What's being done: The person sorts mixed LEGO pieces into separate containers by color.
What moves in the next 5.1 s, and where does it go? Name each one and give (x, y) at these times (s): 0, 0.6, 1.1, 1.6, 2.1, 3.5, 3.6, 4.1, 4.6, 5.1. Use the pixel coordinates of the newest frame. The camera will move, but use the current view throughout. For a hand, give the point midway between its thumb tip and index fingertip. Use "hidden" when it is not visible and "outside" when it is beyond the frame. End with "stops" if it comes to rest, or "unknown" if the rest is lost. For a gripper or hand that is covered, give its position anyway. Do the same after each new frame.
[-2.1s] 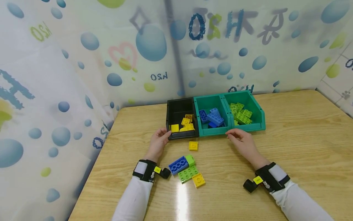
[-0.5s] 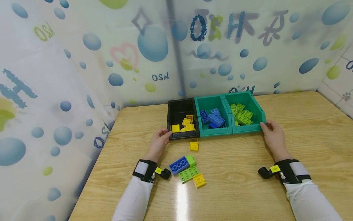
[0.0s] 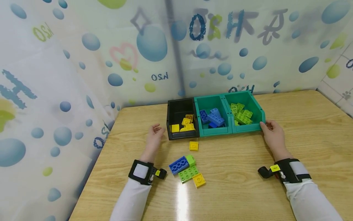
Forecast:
long blue LEGO brick: (178, 165) (178, 165) (180, 165) (179, 163) (177, 153) (205, 122) stops
left hand: (159, 127) (181, 156) (178, 168) (176, 167) (175, 153) (203, 122) (204, 123) (207, 124) (204, 120) (202, 122)

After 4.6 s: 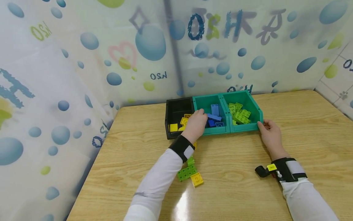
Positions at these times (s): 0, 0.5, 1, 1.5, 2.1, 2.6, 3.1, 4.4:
small lime green LEGO brick: (191, 161) (191, 161) (191, 161) (191, 161) (191, 161) (189, 158) (190, 159) (204, 140)
left hand: (202, 120) (200, 121) (196, 135) (193, 146) (189, 155) (188, 159) (190, 160) (203, 141)

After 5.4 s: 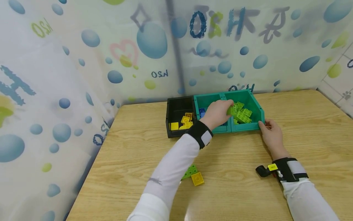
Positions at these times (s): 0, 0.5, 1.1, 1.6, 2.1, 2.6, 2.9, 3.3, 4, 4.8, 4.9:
left hand: (230, 111) (237, 113) (237, 121) (240, 116) (236, 125) (216, 147) (207, 156) (202, 166) (199, 180) (198, 183) (198, 183)

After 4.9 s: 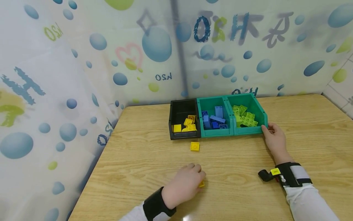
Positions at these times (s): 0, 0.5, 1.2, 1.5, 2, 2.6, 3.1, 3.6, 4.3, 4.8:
square yellow LEGO brick: (201, 184) (201, 184) (202, 186) (203, 184) (206, 178) (193, 151) (185, 125) (182, 121) hidden hidden
left hand: (200, 185) (200, 186) (198, 185) (200, 182) (204, 179) (193, 151) (183, 125) (179, 123) (178, 125) (181, 123)

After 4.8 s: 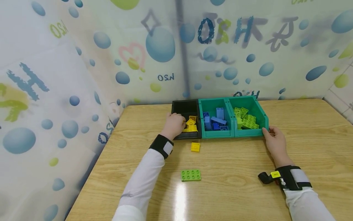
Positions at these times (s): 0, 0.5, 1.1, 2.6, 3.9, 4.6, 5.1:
flat lime green LEGO plate: (191, 175) (191, 175) (191, 175) (197, 173) (199, 172) (200, 172) (206, 163)
left hand: (182, 123) (180, 128) (185, 147) (194, 176) (192, 172) (194, 173) (203, 161)

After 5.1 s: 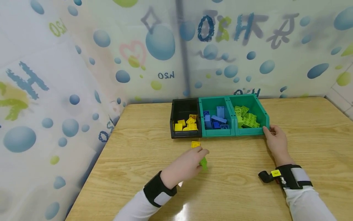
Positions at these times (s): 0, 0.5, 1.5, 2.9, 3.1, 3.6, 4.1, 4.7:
flat lime green LEGO plate: (203, 163) (219, 138) (231, 119) (246, 115) (248, 118) (250, 119) (247, 120) (247, 120)
left hand: (203, 160) (218, 136) (231, 118) (242, 115) (243, 117) (242, 122) (241, 122) (226, 128)

